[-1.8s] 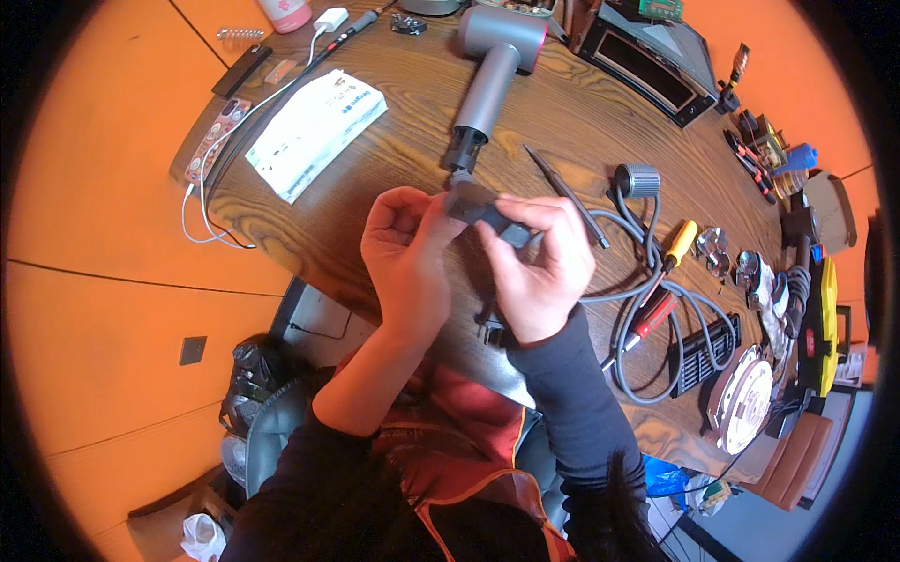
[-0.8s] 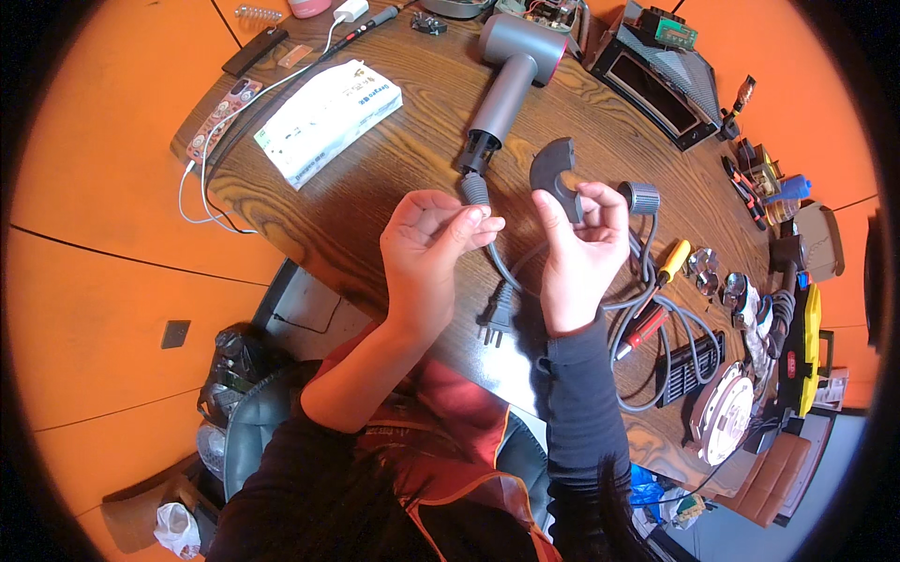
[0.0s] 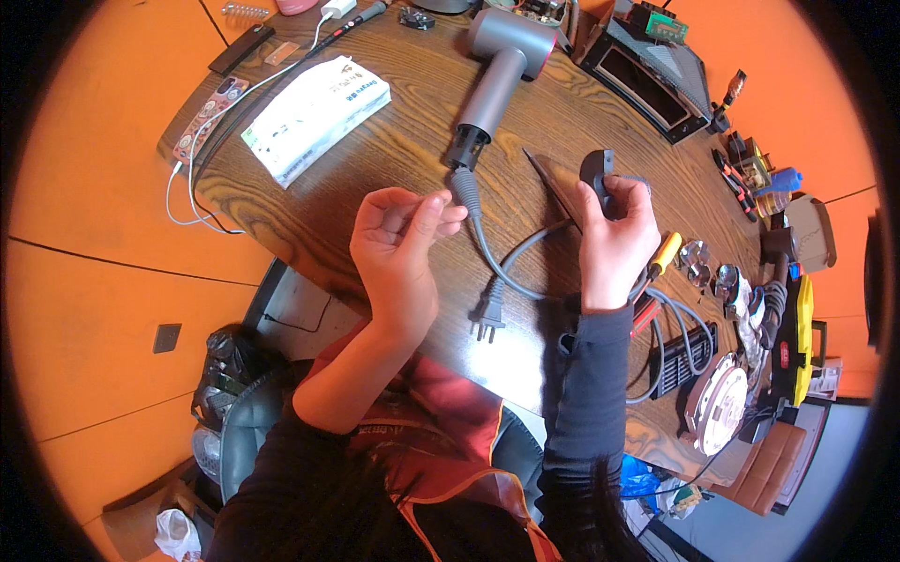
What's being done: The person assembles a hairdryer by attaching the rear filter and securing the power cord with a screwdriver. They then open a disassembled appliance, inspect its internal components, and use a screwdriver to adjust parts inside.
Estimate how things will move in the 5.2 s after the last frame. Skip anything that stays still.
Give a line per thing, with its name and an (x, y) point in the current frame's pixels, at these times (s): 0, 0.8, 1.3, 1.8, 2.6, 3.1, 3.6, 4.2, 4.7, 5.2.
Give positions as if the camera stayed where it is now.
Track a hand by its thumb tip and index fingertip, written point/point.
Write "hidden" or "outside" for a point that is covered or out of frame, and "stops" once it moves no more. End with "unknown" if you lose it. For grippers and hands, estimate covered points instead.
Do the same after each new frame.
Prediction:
gray and pink hair dryer: (501, 74) (501, 74) (501, 74) (501, 74) (463, 17) outside (463, 52) (465, 52) (511, 90) (532, 110)
gray C-shaped plastic cover: (596, 174) (581, 182) (571, 186) (571, 186) (571, 186) (571, 186) (571, 186) (571, 186) (571, 186) hidden
tiny metal screw: hidden hidden hidden hidden hidden hidden hidden (598, 196) (576, 164) (572, 177)
left hand: (431, 201)/(414, 194) (413, 200)/(403, 194) (419, 200)/(404, 168) (410, 105)/(413, 96) (458, 28)/(485, 41) outside (420, 33)/(485, 33) (424, 32)/(496, 38) (502, 68)/(541, 101) (528, 90)/(558, 120)
right hand: (583, 185)/(604, 186) (536, 191)/(545, 167) (457, 235)/(459, 218) (463, 223)/(478, 218) (504, 243)/(512, 218) (609, 232)/(607, 206) (622, 215)/(631, 204) (605, 209)/(612, 197) (565, 177)/(581, 164) (561, 189)/(576, 172)

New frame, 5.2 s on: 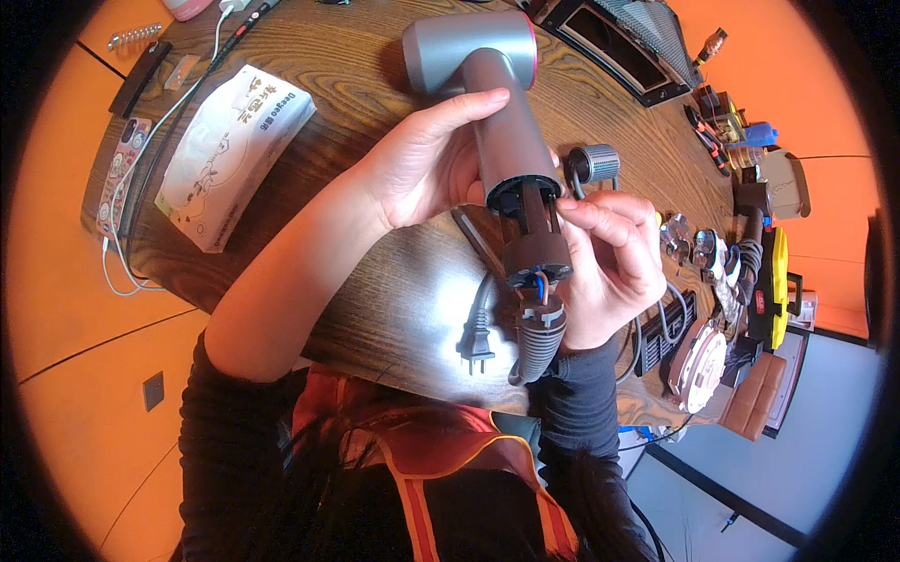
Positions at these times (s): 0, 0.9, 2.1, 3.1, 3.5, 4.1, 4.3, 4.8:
gray and pink hair dryer: (498, 105) (506, 119) (539, 132) (498, 102) stops
left hand: (493, 84)/(529, 111) (511, 118)/(536, 139) (551, 171)/(578, 154) (495, 106)/(523, 106) (493, 104)/(523, 108) (492, 105)/(521, 105) (494, 105)/(526, 107) (500, 108)/(520, 108)
right hand: (543, 214)/(563, 200) (536, 243)/(553, 187) (580, 291)/(584, 241) (559, 217)/(574, 201) (560, 217)/(572, 207) (562, 217)/(579, 200) (559, 220)/(571, 205) (567, 218)/(575, 211)

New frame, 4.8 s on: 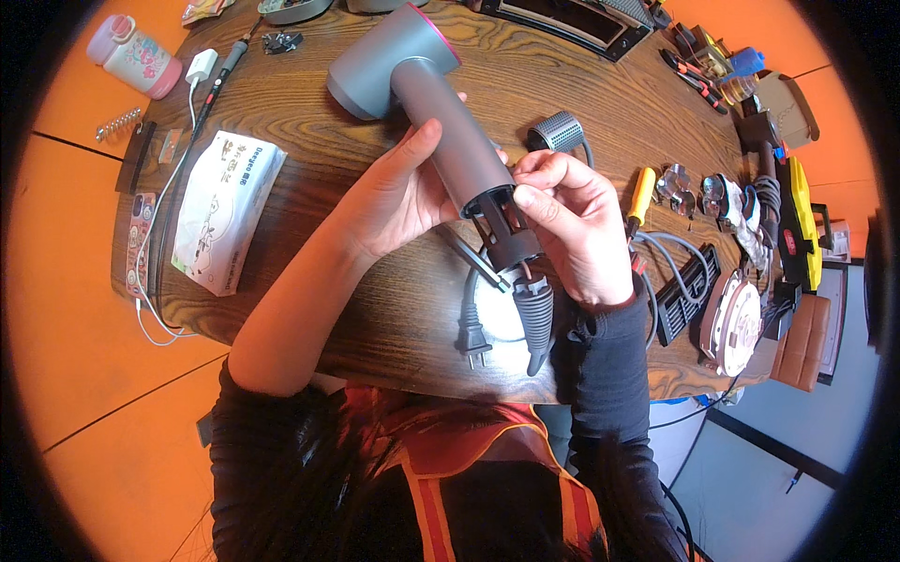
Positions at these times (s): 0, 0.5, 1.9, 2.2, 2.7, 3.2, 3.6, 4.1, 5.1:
gray and pink hair dryer: (427, 101) (419, 98) (367, 81) (356, 81) (375, 94) (340, 89) (341, 70) (334, 71) (368, 98)
yellow-handled screwdriver: (638, 205) (638, 205) (685, 193) (610, 181) (603, 201) (612, 172) (622, 167) (616, 176) (616, 176)
slim dark gray precision screwdriver: (474, 257) (474, 257) (474, 257) (474, 257) (474, 257) (474, 257) (474, 257) (452, 245) (501, 196)
left hand: (427, 111)/(466, 101) (406, 101)/(451, 93) (369, 93)/(405, 74) (369, 98)/(386, 69) (412, 139)/(406, 79) (372, 103)/(368, 72) (348, 86)/(381, 56) (331, 86)/(376, 51) (394, 96)/(400, 100)
right hand: (521, 199)/(529, 189) (547, 174)/(530, 154) (671, 199)/(682, 175) (604, 220)/(614, 177) (598, 230)/(617, 209) (618, 216)/(631, 191) (631, 203)/(638, 181) (465, 263)/(473, 247) (545, 257)/(558, 227)

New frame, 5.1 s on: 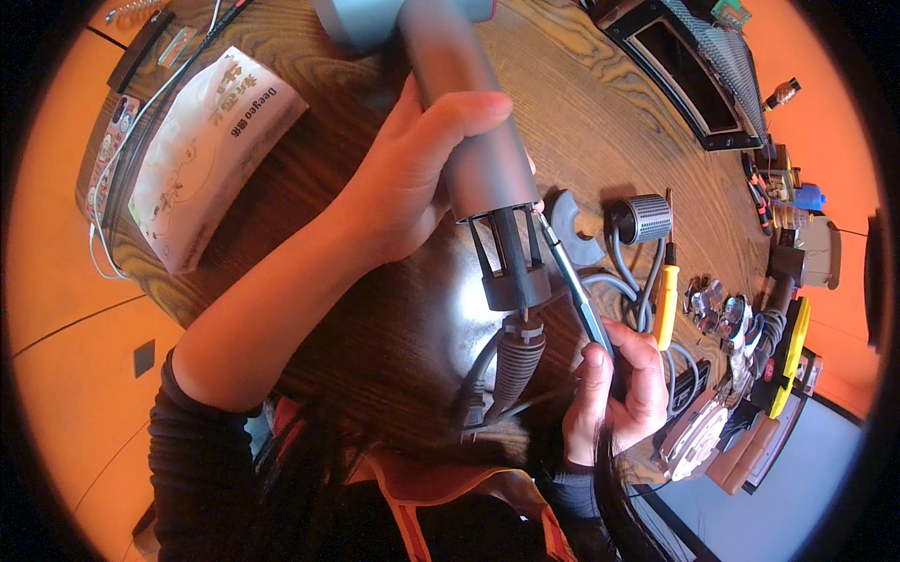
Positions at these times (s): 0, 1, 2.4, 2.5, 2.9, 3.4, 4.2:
left hand: (500, 97)/(492, 98) (490, 93)/(500, 98) (481, 99)/(502, 123) (483, 97)/(506, 121) (494, 94)/(492, 67) (495, 95)/(494, 74) (496, 102)/(491, 62)
right hand: (574, 347)/(601, 323) (570, 346)/(614, 324) (560, 347)/(614, 328) (564, 346)/(615, 331) (571, 349)/(612, 330) (568, 339)/(613, 325) (561, 346)/(593, 344)

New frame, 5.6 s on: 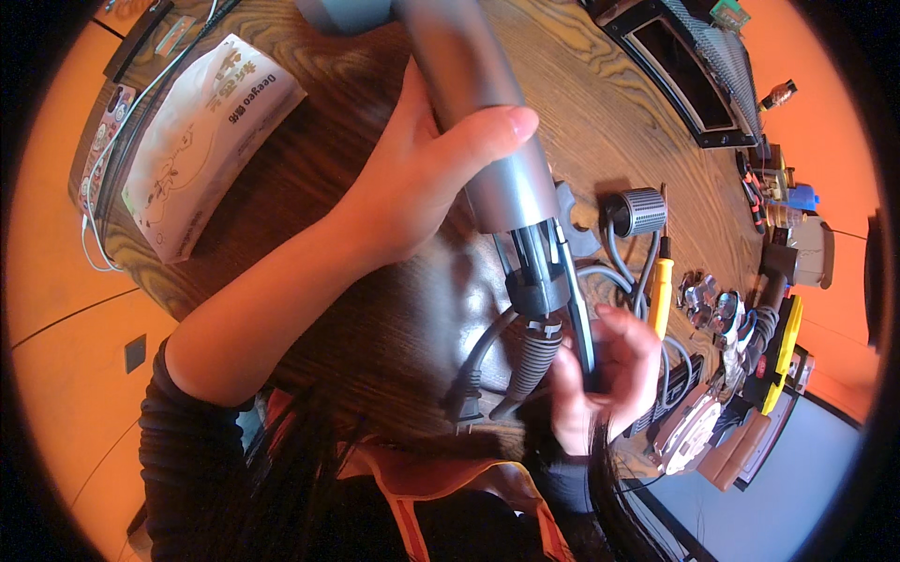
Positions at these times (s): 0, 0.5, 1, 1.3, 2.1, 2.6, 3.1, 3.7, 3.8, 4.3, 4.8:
gray and pink hair dryer: (464, 76) (475, 77) (470, 78) (468, 81) (463, 75) (459, 72) (468, 80) (449, 67) (445, 63) (453, 77) (456, 72)
slim dark gray precision screwdriver: (577, 302) (569, 297) (576, 294) (571, 294) (568, 286) (571, 284) (568, 284) (574, 283) (571, 292) (569, 284) (562, 294)
left hand: (526, 124)/(496, 70) (539, 143)/(502, 70) (528, 118)/(504, 81) (534, 138)/(498, 72) (526, 127)/(500, 88) (501, 102)/(501, 111) (520, 123)/(499, 99) (478, 81)/(494, 117) (472, 68)/(494, 110) (501, 108)/(495, 112) (503, 107)/(485, 94)
right hand: (558, 336)/(596, 311) (588, 334)/(580, 309) (572, 330)/(592, 305) (575, 335)/(581, 309) (555, 328)/(579, 308) (581, 349)/(578, 293) (564, 328)/(591, 307) (588, 361)/(583, 292) (558, 356)/(583, 289) (563, 333)/(590, 287) (580, 326)/(556, 285)

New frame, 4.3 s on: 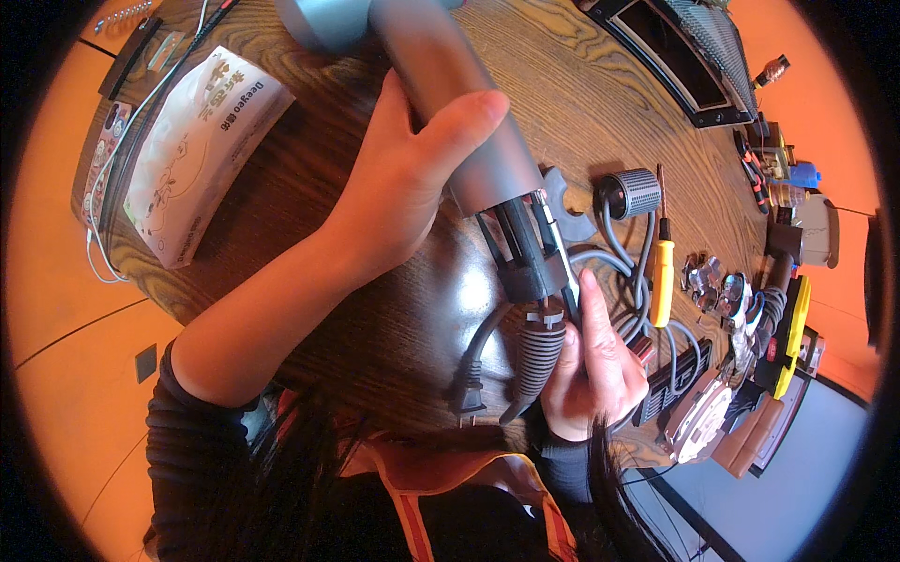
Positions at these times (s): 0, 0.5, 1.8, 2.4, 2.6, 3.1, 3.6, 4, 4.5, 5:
gray and pink hair dryer: (433, 70) (436, 66) (416, 50) (415, 51) (416, 50) (389, 48) (405, 52) (418, 51) (400, 67) (416, 41)
slim dark gray precision screwdriver: (565, 270) (559, 280) (555, 264) (542, 253) (543, 256) (557, 277) (526, 260) (535, 278) (522, 252) (551, 281)
left hand: (480, 96)/(479, 102) (482, 96)/(469, 85) (452, 80)/(469, 105) (459, 96)/(458, 111) (482, 125)/(448, 85) (417, 87)/(449, 120) (416, 88)/(445, 123) (439, 105)/(454, 136) (409, 93)/(440, 121) (456, 91)/(460, 102)
right hand: (562, 320)/(586, 271) (578, 312)/(552, 272) (575, 315)/(567, 262) (553, 308)/(565, 268) (572, 300)/(554, 268) (563, 316)/(573, 273) (530, 313)/(552, 272) (560, 316)/(543, 281) (534, 309)/(545, 270) (579, 307)/(551, 266)

